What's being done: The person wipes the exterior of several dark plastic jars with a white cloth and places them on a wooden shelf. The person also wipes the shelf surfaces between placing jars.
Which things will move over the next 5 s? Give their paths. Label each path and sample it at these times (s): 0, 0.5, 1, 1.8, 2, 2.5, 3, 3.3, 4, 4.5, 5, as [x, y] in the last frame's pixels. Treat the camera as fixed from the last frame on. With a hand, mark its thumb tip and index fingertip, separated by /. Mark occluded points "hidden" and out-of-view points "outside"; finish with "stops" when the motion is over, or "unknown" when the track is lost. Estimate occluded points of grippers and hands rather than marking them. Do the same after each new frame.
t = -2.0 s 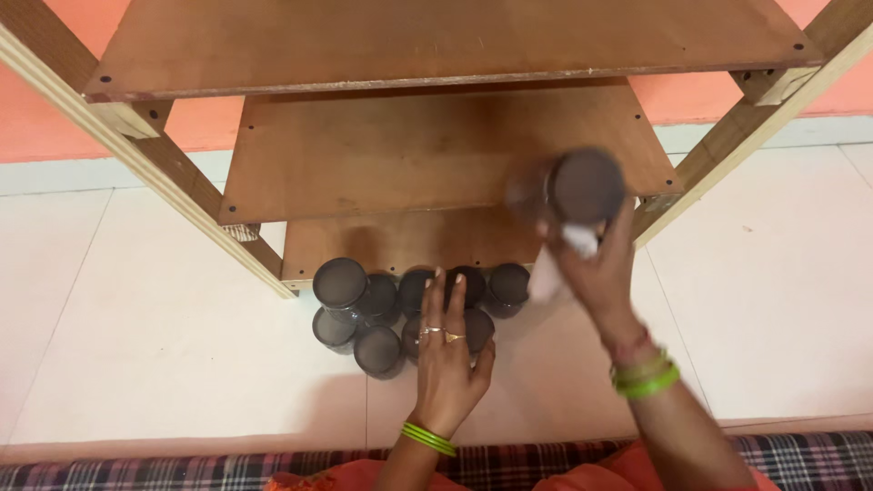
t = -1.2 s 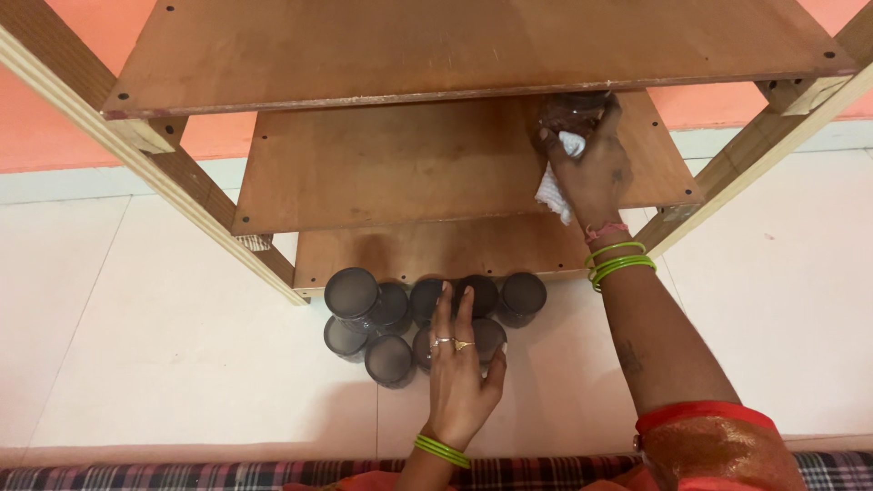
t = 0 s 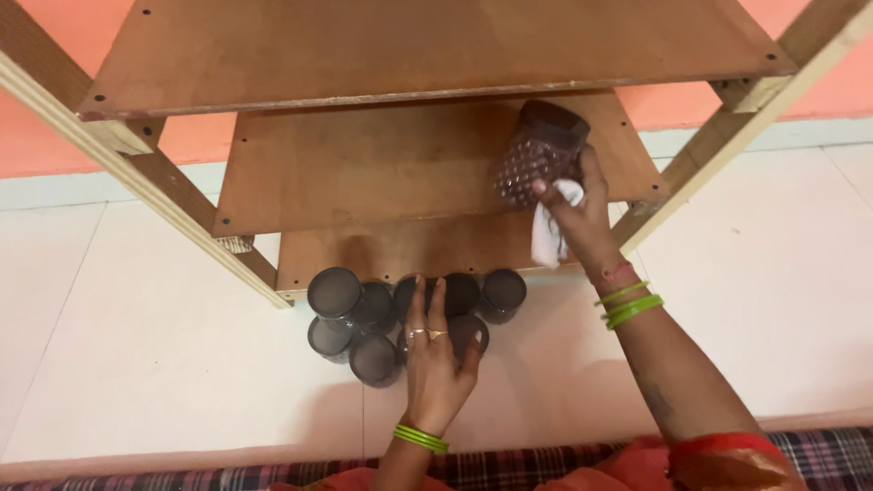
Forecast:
dark textured plastic jar: [540, 154] [579, 24] [561, 7] outside outside outside outside outside [566, 8] [600, 4] [600, 4]
dark textured plastic jar: [469, 337] [469, 337] [469, 337] [469, 337] [469, 337] [469, 337] [469, 337] [469, 337] [469, 337] [469, 337] [475, 354]
white cloth: [551, 222] [619, 78] [589, 63] [591, 55] [591, 56] [581, 55] [575, 52] [574, 58] [576, 69] [602, 322] [542, 337]
left hand: [476, 337]/[437, 282] [479, 345]/[444, 288] [483, 351]/[451, 294] [484, 354]/[454, 296] [485, 354]/[455, 296] [504, 371]/[470, 309] [436, 479]/[440, 439] outside/[339, 490] [214, 464]/[218, 437] [475, 368]/[438, 317] [487, 381]/[442, 332]
right hand: [534, 185]/[555, 140] [598, 19]/outside outside/[612, 2] outside outside outside outside outside outside [639, 283]/[620, 287] [575, 329]/[564, 323]

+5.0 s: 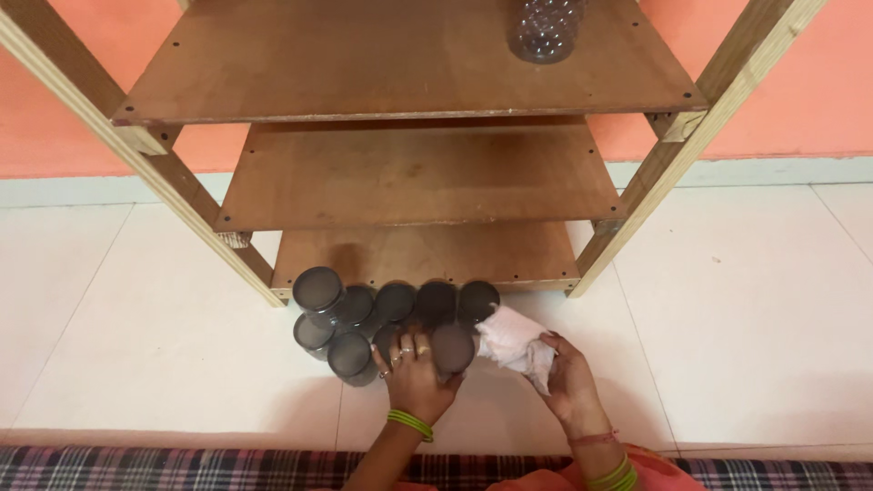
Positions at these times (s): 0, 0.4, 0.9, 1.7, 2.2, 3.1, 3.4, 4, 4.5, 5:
dark textured plastic jar: [449, 351] [426, 318] [426, 303] [452, 334] [449, 331] [463, 340] [462, 324] [470, 323] [479, 336] [471, 336]
white cloth: [517, 342] [528, 303] [445, 308] [476, 312] [470, 316] [477, 300] [488, 315] [496, 311] [503, 311] [493, 310]
left hand: [460, 378]/[421, 330] [420, 333]/[401, 296] [432, 331]/[425, 300] [436, 328]/[439, 309] [453, 338]/[435, 300] [456, 346]/[454, 317] [460, 346]/[443, 311] [462, 341]/[455, 316] [465, 345]/[462, 317] [471, 357]/[468, 324]
right hand: [547, 336]/[539, 330] [552, 318]/[542, 291] [438, 369]/[447, 312] [454, 376]/[473, 294] [443, 373]/[473, 303] [465, 366]/[474, 309] [449, 362]/[491, 299] [460, 354]/[495, 297] [475, 354]/[491, 303] [477, 361]/[484, 305]

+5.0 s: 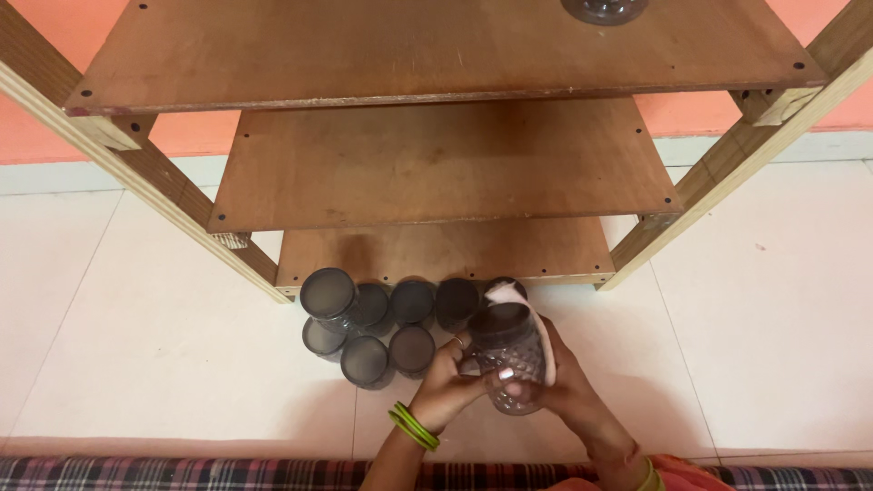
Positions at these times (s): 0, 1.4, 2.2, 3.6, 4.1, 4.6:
dark textured plastic jar: [507, 356] [479, 351] [516, 368] [496, 339] [518, 296] [500, 9]
white cloth: [529, 321] [500, 319] [530, 346] [522, 413] [545, 384] [519, 126]
left hand: [506, 375]/[499, 334] [507, 375]/[460, 311] [517, 382]/[529, 343] [521, 373]/[460, 304] [520, 372]/[443, 299] [503, 360]/[430, 297]
right hand: [514, 381]/[518, 313] [513, 383]/[504, 345] [544, 331]/[520, 321] [508, 393]/[559, 326] [507, 353]/[572, 267] [475, 51]/outside

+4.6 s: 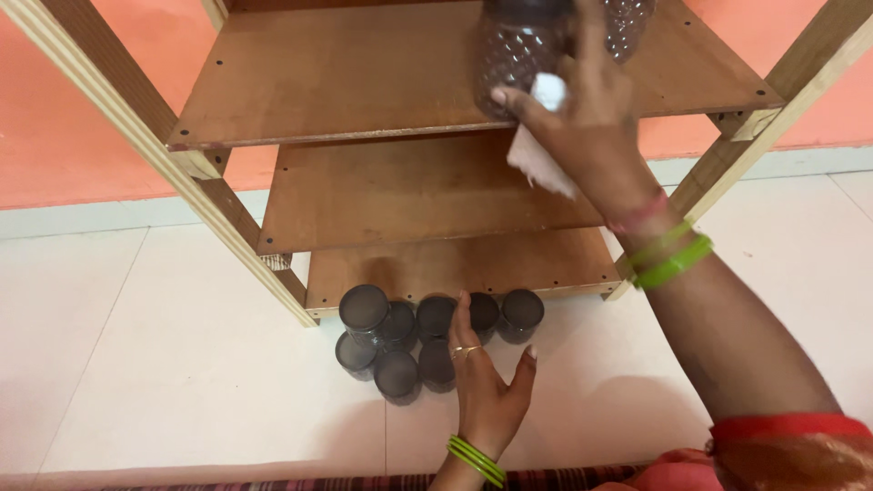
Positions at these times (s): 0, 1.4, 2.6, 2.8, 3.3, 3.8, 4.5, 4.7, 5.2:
dark textured plastic jar: [520, 57] [496, 29] [493, 53] stops
dark textured plastic jar: [520, 315] [520, 315] [520, 315] [520, 315] [520, 315] [524, 315] [518, 341] [515, 348] [508, 352]
white cloth: [540, 143] [510, 97] [549, 302] [576, 374] [595, 350] [598, 344] [519, 333] [521, 330] [513, 324]
left hand: [528, 352]/[460, 298] [527, 359]/[467, 305] [472, 336]/[412, 294] [465, 337]/[415, 296] [514, 360]/[492, 310] [540, 334]/[504, 296] [541, 358]/[502, 305] [534, 360]/[505, 313] [526, 367]/[503, 315]
right hand: [502, 88]/outside [482, 40]/outside [554, 265]/[555, 273] [577, 345]/[559, 341] [620, 342]/[593, 324] [629, 332]/[608, 316] [541, 366]/[531, 332] [527, 377]/[525, 328] [533, 383]/[528, 320]

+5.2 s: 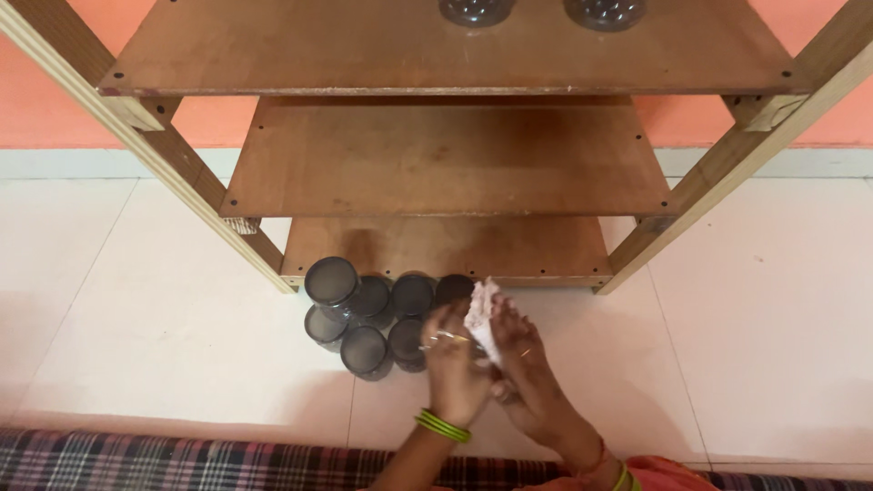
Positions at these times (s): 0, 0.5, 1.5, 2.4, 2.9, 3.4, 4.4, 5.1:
dark textured plastic jar: [477, 344] [489, 325] [493, 359] [503, 339] [510, 348] [511, 358] [483, 355] [466, 320]
white cloth: [483, 316] [523, 319] [517, 329] [542, 321] [542, 319] [542, 322] [519, 336] [567, 301]
left hand: [497, 360]/[477, 304] [511, 346]/[469, 292] [466, 324]/[478, 312] [482, 323]/[469, 283] [488, 326]/[487, 296] [483, 326]/[496, 305] [482, 373]/[476, 329] [486, 349]/[440, 290]
right hand: [495, 381]/[500, 313] [539, 351]/[513, 308] [491, 403]/[497, 324] [488, 385]/[519, 319] [502, 387]/[519, 317] [505, 394]/[517, 323] [507, 370]/[503, 334] [560, 329]/[562, 309]

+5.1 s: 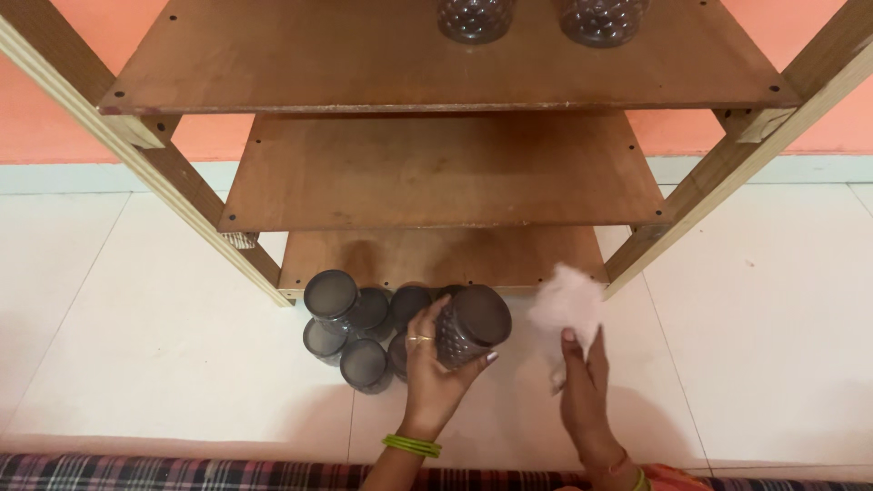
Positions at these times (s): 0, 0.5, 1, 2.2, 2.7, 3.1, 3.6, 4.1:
dark textured plastic jar: [471, 327] [501, 372] [507, 376] [519, 367] [516, 372] [501, 350] [492, 373] [516, 380]
white cloth: [569, 307] [512, 347] [517, 343] [542, 329] [531, 330] [578, 323] [500, 340] [534, 355]
left hand: [491, 356]/[444, 298] [523, 406]/[497, 346] [519, 413]/[506, 347] [520, 393]/[496, 331] [524, 409]/[502, 342] [498, 377]/[480, 324] [496, 368]/[476, 348] [521, 400]/[490, 354]
right hand: [563, 335]/[564, 315] [529, 388]/[518, 341] [531, 349]/[514, 341] [559, 340]/[539, 325] [547, 341]/[528, 332] [612, 322]/[576, 300] [528, 359]/[509, 335] [549, 337]/[513, 339]

